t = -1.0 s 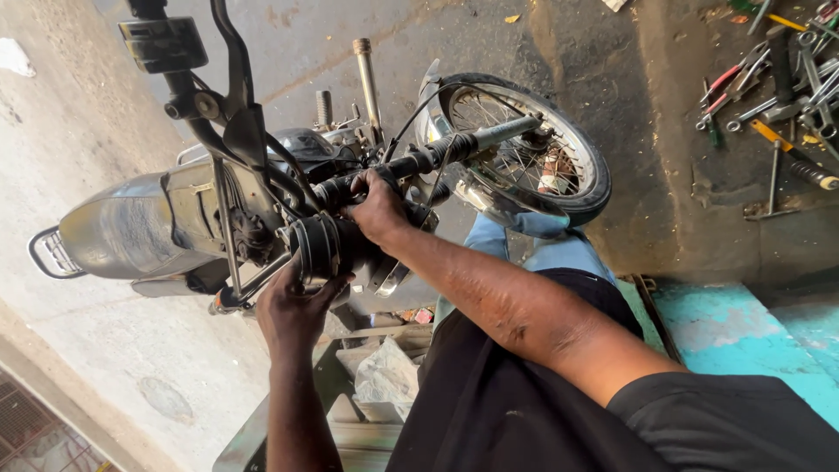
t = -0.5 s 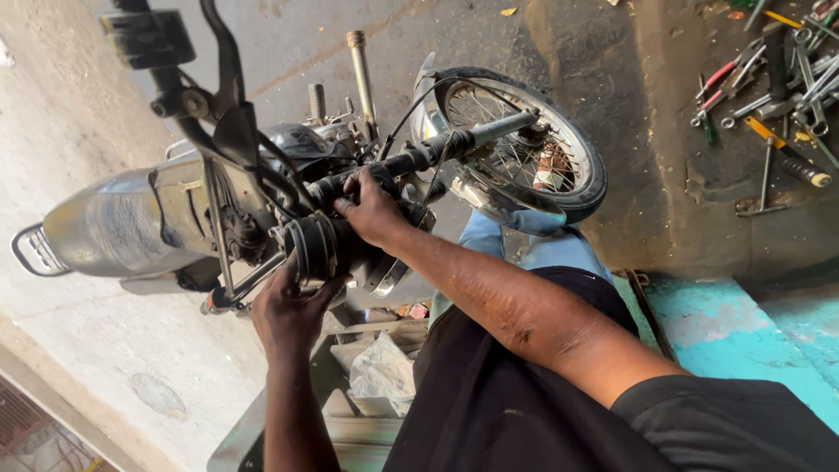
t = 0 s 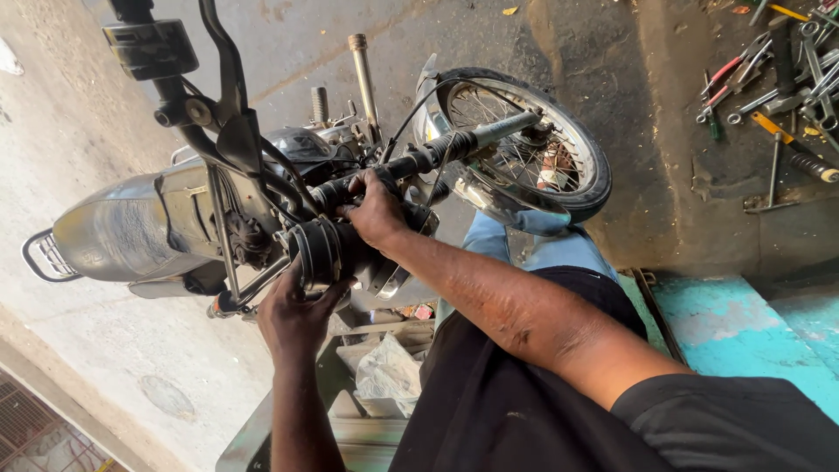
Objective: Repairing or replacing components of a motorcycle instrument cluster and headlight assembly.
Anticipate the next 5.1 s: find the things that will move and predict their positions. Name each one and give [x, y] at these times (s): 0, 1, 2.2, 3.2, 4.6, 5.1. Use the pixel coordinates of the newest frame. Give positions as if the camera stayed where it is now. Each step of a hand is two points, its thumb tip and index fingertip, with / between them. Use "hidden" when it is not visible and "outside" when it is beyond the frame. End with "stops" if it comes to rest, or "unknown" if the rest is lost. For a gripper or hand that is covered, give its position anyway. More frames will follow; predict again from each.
right hand: [338, 211]/[353, 189] [356, 210]/[355, 185] [350, 215]/[362, 184] [351, 216]/[366, 181] [344, 212]/[358, 185] [341, 211]/[362, 177]

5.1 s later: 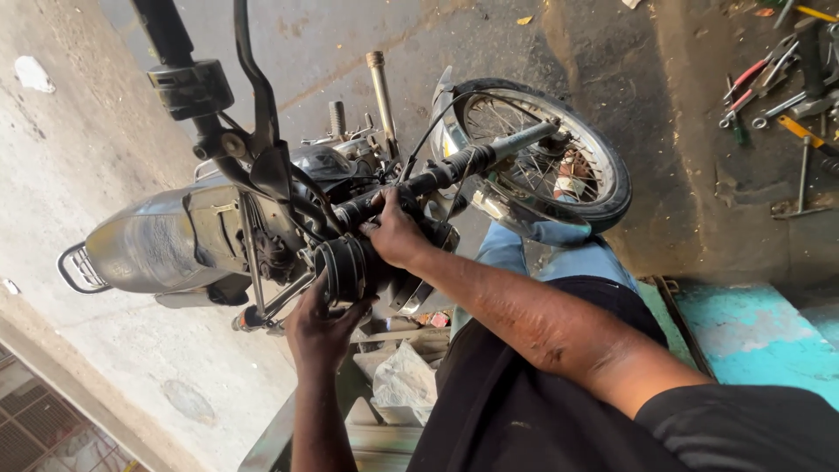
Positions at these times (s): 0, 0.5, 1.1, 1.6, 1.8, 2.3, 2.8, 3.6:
black round instrument cluster: [350, 267] [353, 266] [356, 267] [355, 261] [356, 257] [367, 248] [363, 261] [355, 265]
right hand: [364, 227]/[383, 193] [366, 229]/[380, 195] [367, 226]/[377, 198] [366, 222]/[377, 192] [366, 225]/[378, 189] [382, 209]/[382, 179] [375, 219]/[384, 184] [371, 226]/[380, 192]

